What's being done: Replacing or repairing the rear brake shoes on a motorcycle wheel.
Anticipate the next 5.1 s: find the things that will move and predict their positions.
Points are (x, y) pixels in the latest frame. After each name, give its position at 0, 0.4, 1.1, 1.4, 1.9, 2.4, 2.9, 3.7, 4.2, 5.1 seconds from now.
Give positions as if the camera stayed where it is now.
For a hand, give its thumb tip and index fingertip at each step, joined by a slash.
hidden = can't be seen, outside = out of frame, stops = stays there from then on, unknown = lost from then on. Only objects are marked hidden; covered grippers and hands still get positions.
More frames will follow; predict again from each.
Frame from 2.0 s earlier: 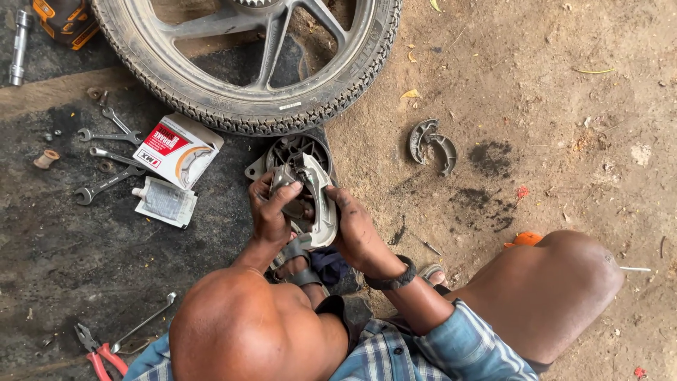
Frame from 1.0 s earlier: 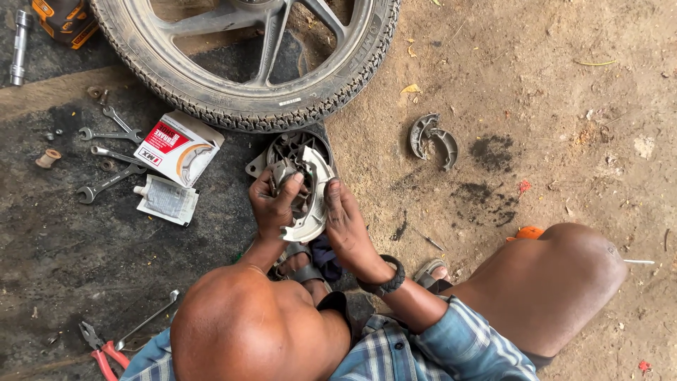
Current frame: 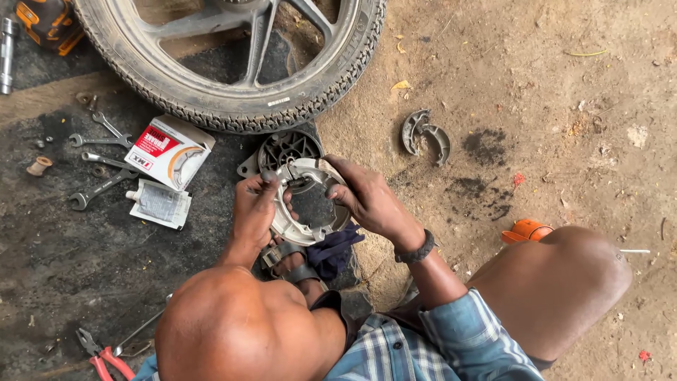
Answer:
new silver brake shoe pair with springs: (309, 201) (307, 200) (303, 207) (334, 216) (312, 218) (279, 182) (291, 189) (297, 196) stops
dark blue rag: (332, 252) (332, 252) (332, 169) (309, 204) (373, 178) (328, 253) (338, 237) (323, 242) stops
left hand: (278, 176)/(287, 187) (272, 175)/(284, 188) (294, 195)/(299, 189) (313, 207)/(312, 203) (292, 182)/(299, 197) (223, 155)/(253, 161) (241, 158)/(270, 165) (249, 169)/(276, 175) (253, 172)/(279, 178) (266, 173)/(281, 181)
right hand: (328, 192)/(327, 155) (332, 181)/(323, 157) (341, 181)/(338, 157) (327, 168)/(322, 190) (457, 144)/(410, 142) (359, 168)/(336, 170) (313, 258)/(313, 248) (317, 204)/(309, 202) (320, 202)/(313, 204) (313, 209)/(312, 208)

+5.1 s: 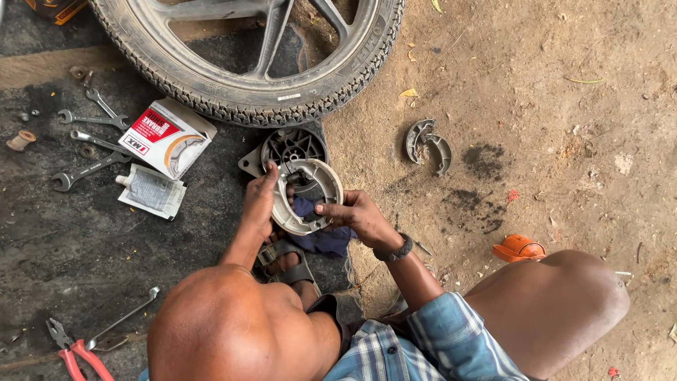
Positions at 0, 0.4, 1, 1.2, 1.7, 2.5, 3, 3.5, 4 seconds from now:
new silver brake shoe pair with springs: (307, 196) (323, 191) (319, 198) (309, 205) (310, 195) (331, 187) (327, 192) (323, 198) (325, 202)
left hand: (274, 168)/(285, 178) (316, 206)/(308, 191) (304, 219)/(308, 207) (302, 218)/(307, 212) (308, 217)/(313, 209) (326, 209)/(332, 203) (322, 216)/(330, 211) (324, 222)/(329, 216) (324, 227)/(330, 214)
right hand: (322, 207)/(320, 207) (328, 203)/(333, 210) (342, 217)/(328, 213) (324, 189)/(329, 193) (336, 177)/(339, 188) (351, 167)/(336, 189) (345, 170)/(335, 192) (345, 175)/(337, 187) (346, 185)/(337, 200)

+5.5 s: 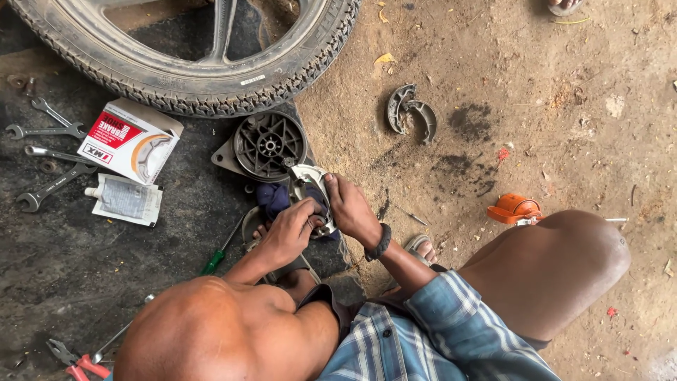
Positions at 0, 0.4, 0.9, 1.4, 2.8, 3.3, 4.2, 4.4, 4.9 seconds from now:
new silver brake shoe pair with springs: (313, 196) (309, 196) (310, 195) (315, 195) (302, 205) (305, 205) (304, 201) stops
right hand: (329, 175)/(325, 190) (324, 177)/(325, 183) (329, 175)/(322, 195) (330, 173)/(321, 187) (313, 185)/(310, 188) (314, 187)/(309, 194) (313, 180)/(306, 188) stops

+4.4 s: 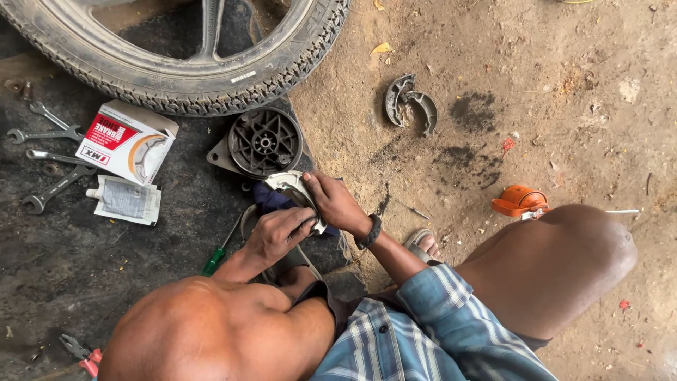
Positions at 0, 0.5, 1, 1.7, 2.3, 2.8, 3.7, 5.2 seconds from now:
new silver brake shoe pair with springs: (299, 196) (297, 193) (298, 192) (299, 188) (301, 183) (298, 186) (329, 154) (330, 150)
dark blue rag: (273, 200) (273, 200) (273, 200) (273, 200) (273, 200) (273, 200) (301, 202) (270, 206)
left hand: (311, 223)/(310, 212) (307, 218)/(307, 205) (305, 215)/(305, 205) (298, 211)/(307, 201) (304, 208)/(304, 199) (299, 207)/(305, 200) (304, 212)/(308, 208) (305, 219)/(324, 206)
right hand: (307, 175)/(305, 186) (309, 173)/(304, 182) (310, 171)/(305, 179) (314, 169)/(306, 180) (315, 162)/(308, 169) (310, 164)/(305, 172) (353, 135)/(342, 146) (356, 130)/(341, 144)

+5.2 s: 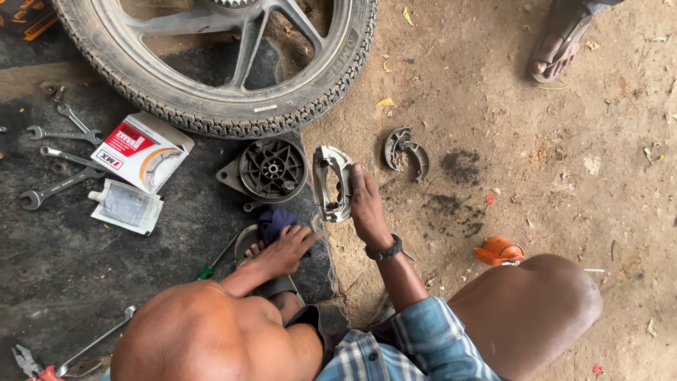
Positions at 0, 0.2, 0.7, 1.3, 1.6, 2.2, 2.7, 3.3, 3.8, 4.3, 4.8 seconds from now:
new silver brake shoe pair with springs: (333, 184) (328, 186) (319, 204) (325, 222) (322, 232) (325, 235) (339, 203) (312, 107) (289, 96) stops
dark blue rag: (281, 225) (313, 249) (313, 249) (313, 249) (313, 249) (313, 249) (307, 236) (282, 252) (276, 225) (317, 201) (322, 233)
left hand: (297, 250)/(317, 238) (319, 235)/(314, 200) (304, 199)/(311, 190) (277, 183)/(319, 171) (275, 179)/(323, 180) (271, 192)/(321, 192) (286, 210)/(280, 180) (271, 237)/(277, 235) (249, 240)/(262, 225) (248, 190)/(304, 181) (331, 209)/(333, 196)
right hand: (359, 168)/(343, 180) (358, 170)/(342, 179) (350, 173)/(324, 182) (390, 162)/(329, 179) (380, 166)/(323, 188) (370, 179)/(323, 199) (385, 163)/(348, 176) (377, 110)/(339, 112) (356, 117)/(350, 130) (356, 185)/(344, 178) (382, 190)/(345, 226)

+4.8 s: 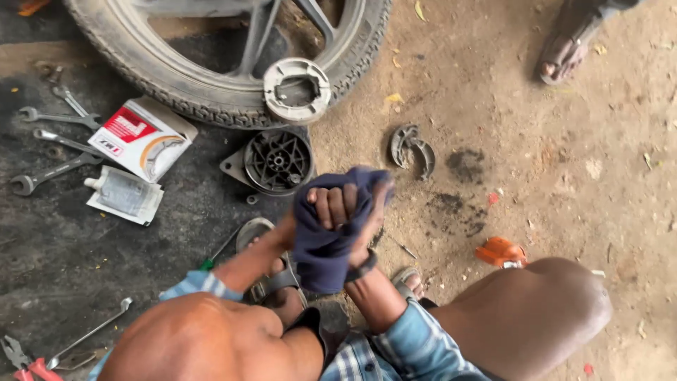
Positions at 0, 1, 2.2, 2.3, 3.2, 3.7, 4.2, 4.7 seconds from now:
dark blue rag: (333, 228) (264, 247) (217, 250) (196, 229) (207, 224) stops
round ribbed brake backing plate: (276, 161) (276, 161) (276, 161) (276, 161) (275, 152) (265, 161) (273, 140) (270, 136)
left hand: (333, 204)/(335, 192) (256, 213)/(264, 209) (233, 255)/(230, 257) (221, 254)/(191, 230) (251, 160)/(236, 167) (242, 154)/(216, 152) (268, 138)/(243, 129) (271, 138)/(246, 133)
right hand: (389, 186)/(349, 222) (255, 247)/(252, 220) (278, 234)/(281, 225) (315, 198)/(321, 197) (380, 182)/(378, 179) (318, 181)/(318, 170) (302, 149)/(301, 144) (294, 160)/(292, 152)

